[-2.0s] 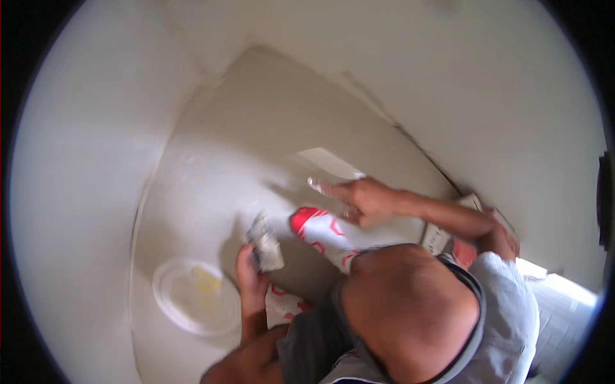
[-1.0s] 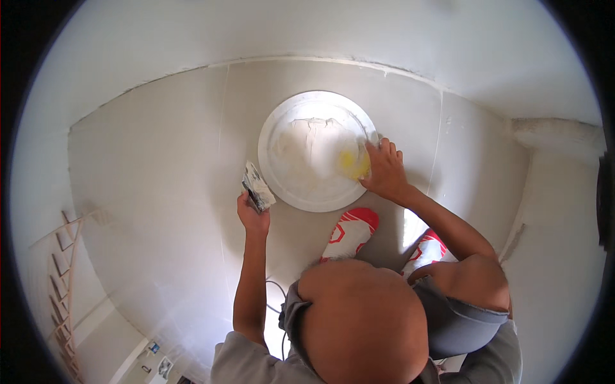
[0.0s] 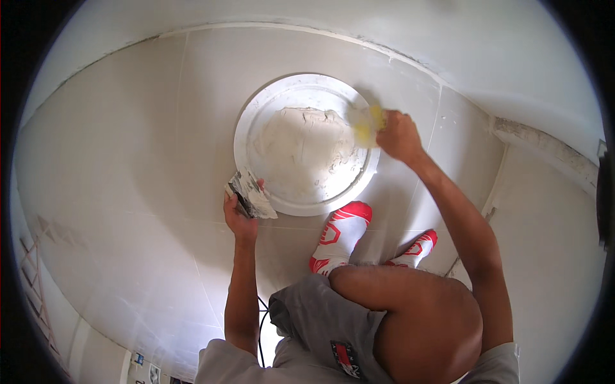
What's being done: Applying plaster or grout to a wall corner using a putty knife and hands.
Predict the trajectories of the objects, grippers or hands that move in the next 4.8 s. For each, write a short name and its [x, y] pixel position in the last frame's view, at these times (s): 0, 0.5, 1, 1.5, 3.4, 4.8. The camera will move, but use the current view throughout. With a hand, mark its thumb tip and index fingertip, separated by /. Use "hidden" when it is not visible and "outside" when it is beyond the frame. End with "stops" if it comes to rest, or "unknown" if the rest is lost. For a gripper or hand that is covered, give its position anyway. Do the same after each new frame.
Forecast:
metal putty knife: [250, 196] [255, 194] [257, 192] [289, 167] [408, 180] [393, 160]
yellow plastic scraper: [366, 127] [342, 157] [330, 136] [348, 173] [469, 224] [462, 217]
left hand: [233, 195]/[239, 175] [236, 194]/[242, 175] [243, 194]/[245, 176] [267, 173]/[268, 158] [407, 166]/[409, 162] [397, 146]/[395, 138]
right hand: [381, 133]/[382, 123] [356, 167]/[351, 155] [350, 152]/[344, 148] [360, 178]/[351, 164] [440, 227]/[453, 218] [449, 229]/[451, 225]

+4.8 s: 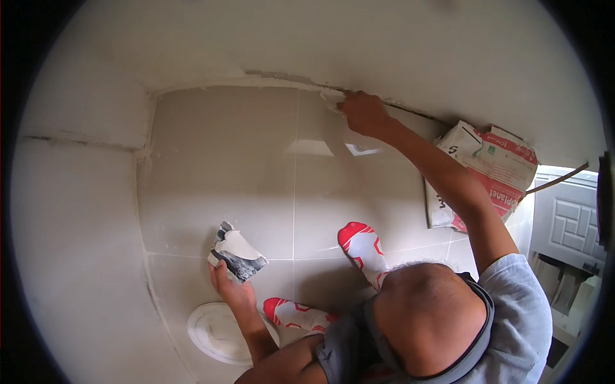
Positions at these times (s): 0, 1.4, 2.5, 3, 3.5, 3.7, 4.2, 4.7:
metal putty knife: [237, 253] [281, 226] [257, 240] [287, 229] [251, 234] [253, 237] [251, 243] [250, 241]
yellow plastic scraper: [333, 101] [319, 188] [352, 97] [336, 165] [355, 113] [351, 98] [369, 104] [384, 123]
left hand: [219, 261]/[216, 247] [260, 230]/[260, 218] [239, 248]/[234, 232] [266, 230]/[267, 216] [234, 242]/[229, 225] [236, 243]/[230, 226] [234, 249]/[230, 231] [232, 250]/[228, 234]
right hand: [353, 117]/[349, 110] [344, 186]/[324, 184] [359, 112]/[359, 107] [362, 163]/[336, 163] [369, 128]/[358, 120] [359, 111]/[357, 102] [370, 116]/[370, 110] [395, 127]/[396, 126]

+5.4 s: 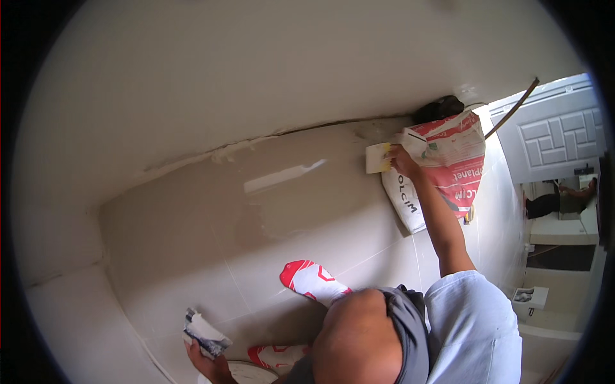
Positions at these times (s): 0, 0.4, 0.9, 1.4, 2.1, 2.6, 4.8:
metal putty knife: [206, 333] [197, 337] [206, 330] [219, 311] [231, 291] [202, 313] [229, 250]
yellow plastic scraper: [380, 157] [321, 171] [280, 143] [269, 142] [234, 288] [295, 138] [266, 251]
left hand: [195, 345]/[187, 332] [183, 348]/[176, 330] [193, 342]/[185, 323] [202, 324]/[195, 306] [217, 300]/[212, 287] [191, 325]/[185, 311] [214, 258]/[213, 243]
right hand: [381, 157]/[377, 153] [331, 176]/[324, 166] [286, 154]/[285, 147] [275, 154]/[273, 147] [259, 288]/[243, 290] [302, 151]/[296, 142] [284, 252]/[267, 251]

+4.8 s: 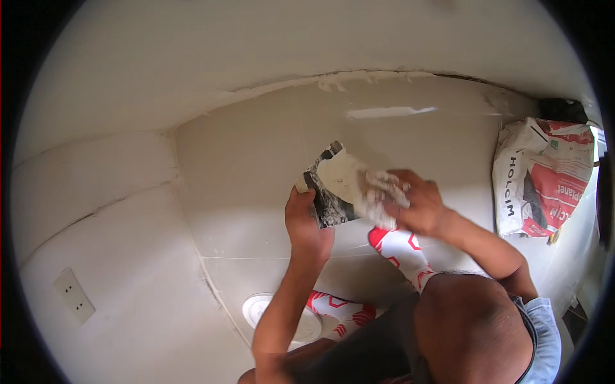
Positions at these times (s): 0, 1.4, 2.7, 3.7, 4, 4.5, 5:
metal putty knife: [330, 186] [346, 186] [319, 184] [311, 178] [321, 176] [326, 173] [340, 176]
yellow plastic scraper: [373, 199] [406, 184] [448, 91] [423, 103] [415, 92] [396, 93] [395, 167]
left hand: [310, 191]/[314, 174] [324, 184]/[326, 172] [296, 188]/[297, 170] [292, 182]/[296, 172] [300, 181]/[304, 168] [302, 178]/[306, 165] [318, 178]/[323, 173]
right hand: [391, 207]/[375, 199] [426, 189]/[407, 177] [456, 103]/[455, 98] [436, 124]/[424, 109] [425, 105]/[416, 88] [407, 102]/[402, 91] [424, 173]/[405, 162]

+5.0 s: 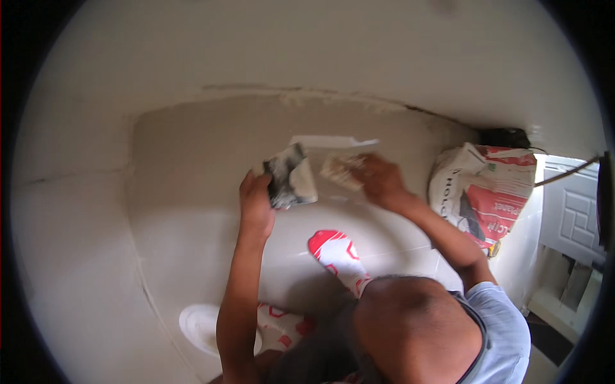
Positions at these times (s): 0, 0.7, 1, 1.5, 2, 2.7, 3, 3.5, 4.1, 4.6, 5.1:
metal putty knife: [289, 178] [257, 174] [261, 171] [253, 175] [236, 182] [151, 290] [178, 361] [204, 364] [194, 323] [206, 297] [243, 276]
yellow plastic scraper: [343, 170] [394, 115] [408, 119] hidden hidden [191, 283] [218, 320] stops
left hand: [269, 177]/[274, 173] [236, 175]/[241, 165] [239, 173]/[243, 163] [232, 178]/[237, 167] [218, 186]/[221, 176] [148, 302]/[153, 299] [166, 367]/[167, 356] [197, 373]/[197, 360] [178, 323]/[181, 301] [188, 299]/[195, 273] [222, 274]/[236, 247]
right hand: [367, 182]/[350, 171] [396, 128]/[393, 119] [405, 136]/[405, 131] [369, 119]/[373, 117] [288, 112]/[293, 108] [218, 262]/[204, 265] [238, 316]/[226, 301] [281, 135]/[256, 124] [301, 100]/[285, 89] [359, 136]/[340, 113] [305, 273]/[262, 258]

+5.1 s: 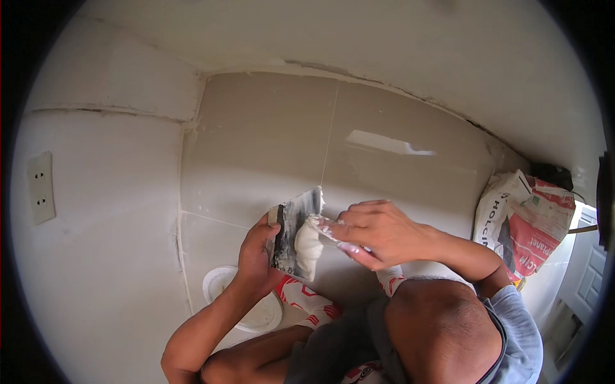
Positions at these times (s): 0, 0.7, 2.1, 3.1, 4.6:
metal putty knife: [295, 234] [288, 225] [225, 240] [223, 248] [284, 229]
left hand: [276, 226]/[296, 206] [265, 221]/[279, 200] [212, 228]/[221, 229] [212, 241]/[220, 237] [258, 225]/[268, 206]
right hand: [353, 247]/[322, 220] [347, 220]/[320, 212] [369, 93]/[343, 75] [379, 97]/[356, 80] [343, 222]/[310, 215]

